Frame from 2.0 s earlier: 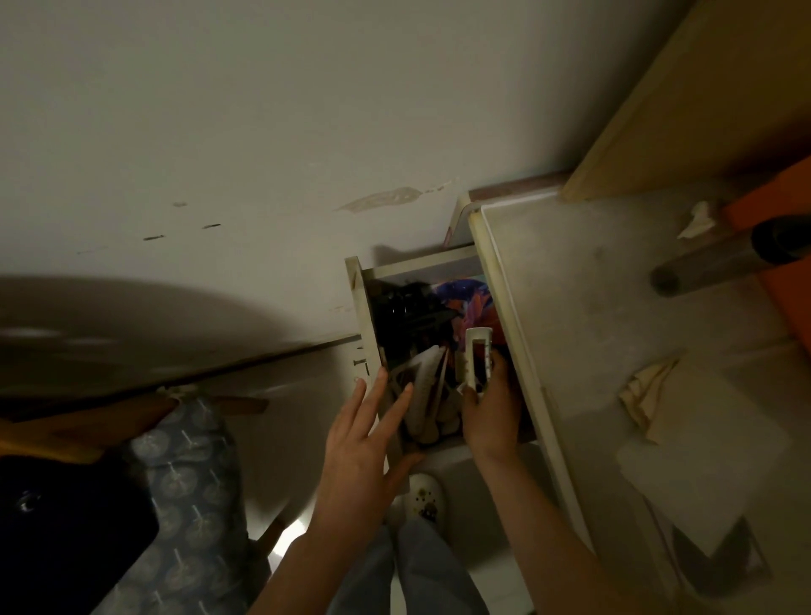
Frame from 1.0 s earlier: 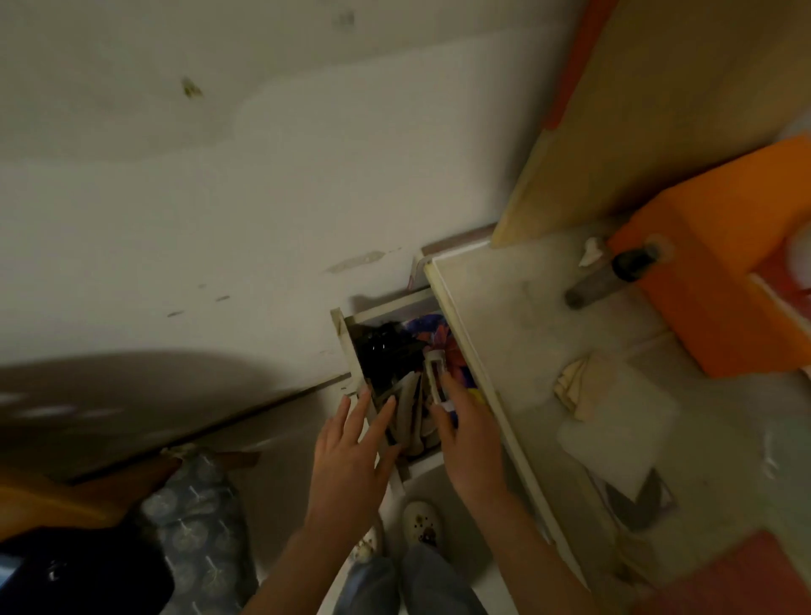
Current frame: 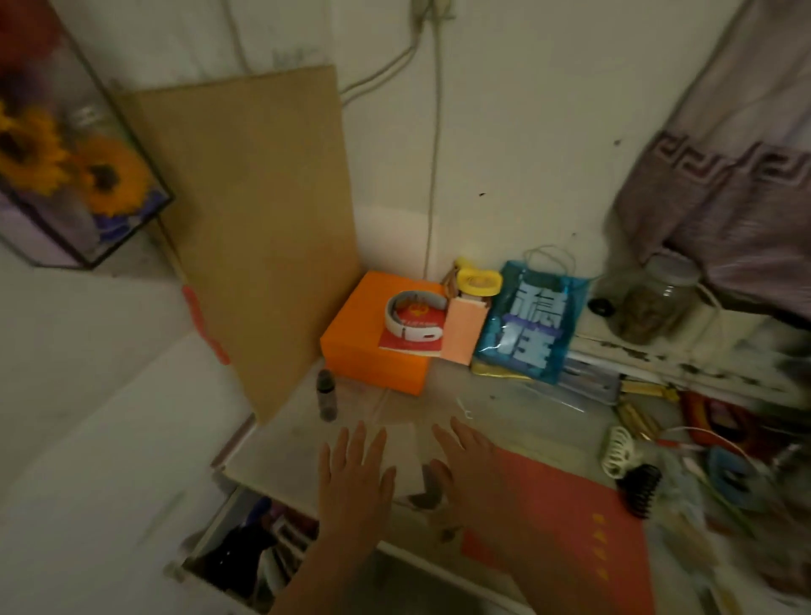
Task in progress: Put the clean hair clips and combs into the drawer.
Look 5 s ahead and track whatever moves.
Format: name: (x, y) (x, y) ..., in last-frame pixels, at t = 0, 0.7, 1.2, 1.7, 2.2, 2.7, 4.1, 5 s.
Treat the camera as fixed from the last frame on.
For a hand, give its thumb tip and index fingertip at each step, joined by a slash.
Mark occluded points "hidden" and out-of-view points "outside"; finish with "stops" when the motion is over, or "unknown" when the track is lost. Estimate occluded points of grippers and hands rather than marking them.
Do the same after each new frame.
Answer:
cream claw hair clip: (617, 451) (617, 451) (617, 451) (617, 451) (617, 451) (620, 454) (615, 418) (429, 469)
gray-blue star hair clip: hidden hidden hidden hidden (683, 489) (683, 489) (704, 459) (502, 454)
left hand: (395, 459)/(382, 419) (605, 455)/(595, 416) (631, 464)/(626, 428) (642, 472)/(631, 441) (641, 468)/(630, 436) (647, 470)/(632, 433) (648, 423)/(621, 394) (470, 474)/(427, 453)
right hand: (432, 452)/(433, 415) (650, 499)/(653, 453) (682, 499)/(693, 465) (682, 495)/(708, 478) (675, 489)/(696, 479) (676, 490)/(695, 478) (690, 449)/(711, 434) (506, 471)/(500, 433)

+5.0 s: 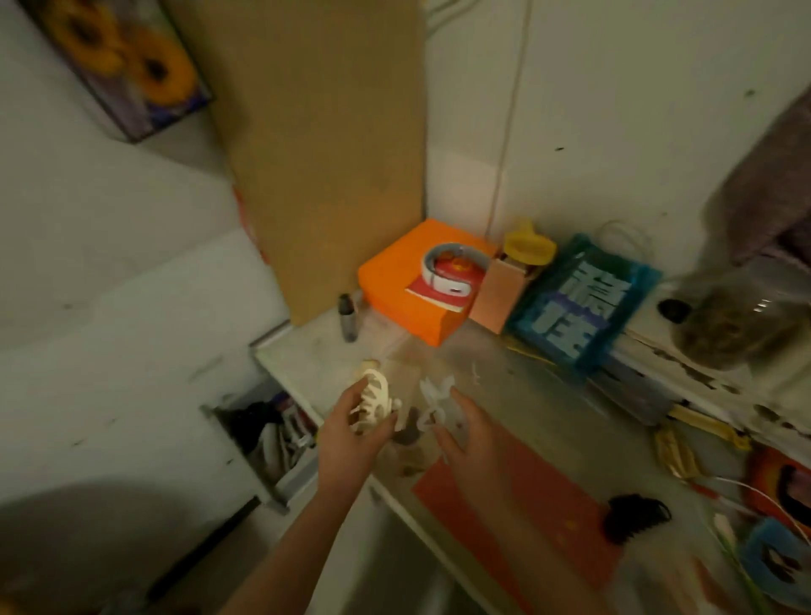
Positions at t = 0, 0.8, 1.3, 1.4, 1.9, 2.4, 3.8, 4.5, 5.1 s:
cream claw hair clip: (374, 397) (196, 477) (216, 469) (218, 471) (231, 471) (229, 466) (268, 406) (257, 419) (262, 416)
gray-blue star hair clip: (438, 404) (274, 429) (285, 431) stops
left hand: (397, 409)/(369, 380) (194, 475)/(171, 454) (214, 463)/(191, 446) (217, 466)/(193, 446) (226, 463)/(206, 444) (226, 458)/(204, 438) (252, 462)/(219, 431) (253, 466)/(222, 439) (257, 468)/(217, 444)
right hand: (435, 421)/(446, 386) (255, 439)/(275, 403) (269, 437)/(283, 411) (271, 437)/(286, 412) (274, 433)/(287, 411) (245, 428)/(261, 405) (240, 410)/(247, 391) (230, 428)/(237, 402) (237, 426)/(244, 402)

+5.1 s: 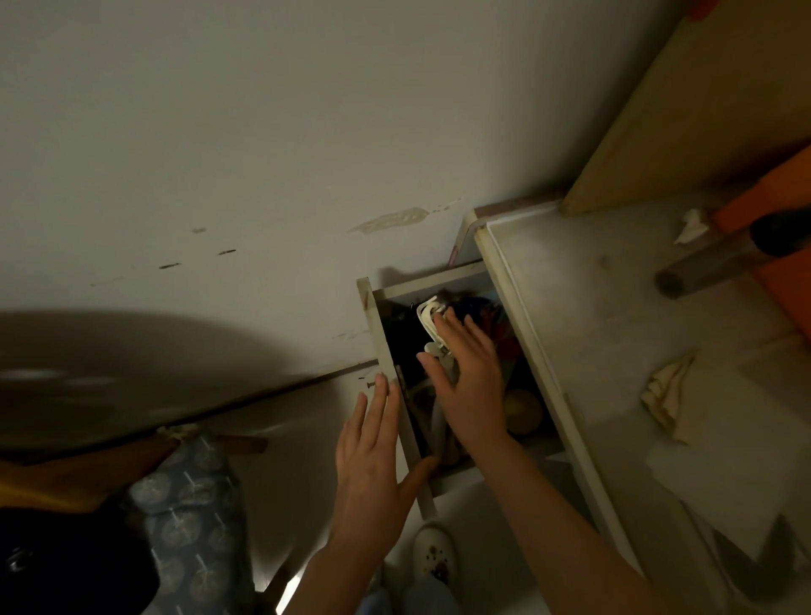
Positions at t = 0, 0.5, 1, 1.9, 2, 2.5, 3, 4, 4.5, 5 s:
left hand: (435, 450)/(391, 381) (431, 415)/(382, 345) (591, 447)/(565, 321) outside outside outside outside outside unknown
right hand: (420, 352)/(439, 313) (474, 353)/(479, 307) (706, 425)/(745, 332) unknown

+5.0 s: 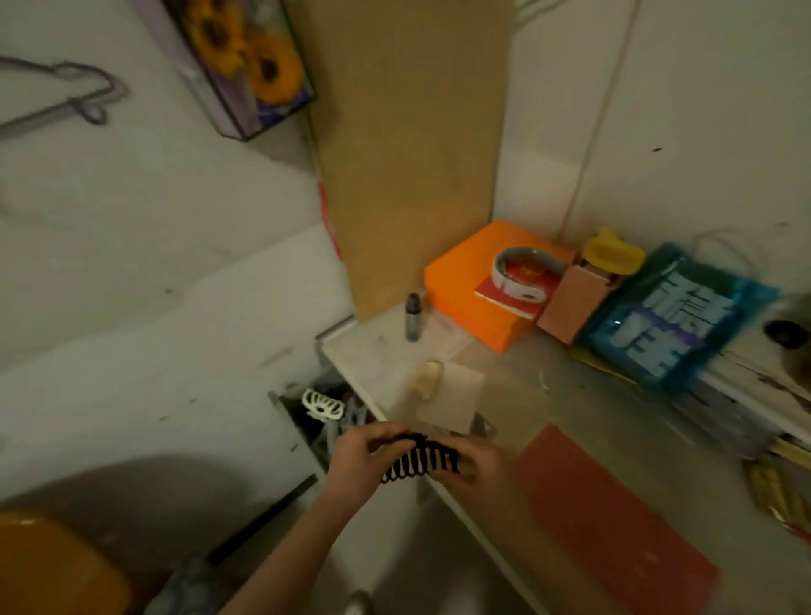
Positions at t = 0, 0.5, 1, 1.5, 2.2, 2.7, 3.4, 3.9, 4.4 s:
cream claw hair clip: (323, 404) (323, 404) (323, 404) (323, 404) (317, 405) (322, 392) (335, 393) stops
black claw hair clip: (419, 458) (319, 418) (318, 418) (323, 424) (309, 422) stops
left hand: (407, 446)/(413, 434) (275, 439)/(272, 415) (302, 455)/(282, 422) (314, 454)/(289, 425) (319, 458)/(289, 426) (317, 455)/(286, 425) (313, 454)/(288, 428) (302, 435)/(285, 406) (283, 440)/(286, 427)
right hand: (428, 469)/(424, 442) (338, 438)/(348, 419) (333, 440)/(345, 427) (323, 448)/(336, 438) (313, 436)/(312, 399) (315, 422)/(316, 389) (324, 423)/(331, 395) (324, 445)/(337, 415) (311, 469)/(332, 443)

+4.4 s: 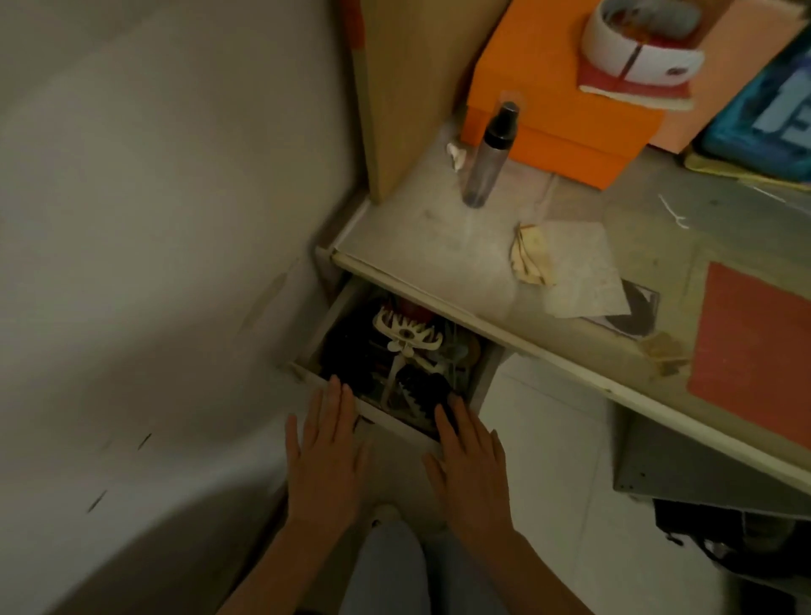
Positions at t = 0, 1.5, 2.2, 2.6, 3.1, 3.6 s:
white desk drawer: (395, 365) (401, 360) (414, 347) (424, 328) (432, 316) (434, 317)
left hand: (368, 429)/(345, 403) (383, 408)/(355, 372) (381, 376)/(379, 339) (397, 354)/(394, 308) (395, 346)/(394, 302) (398, 354)/(399, 321)
right hand: (425, 448)/(436, 398) (451, 396)/(499, 364) (412, 408)/(448, 381) (427, 376)/(459, 349) (439, 347)/(470, 321) (433, 361)/(460, 333)

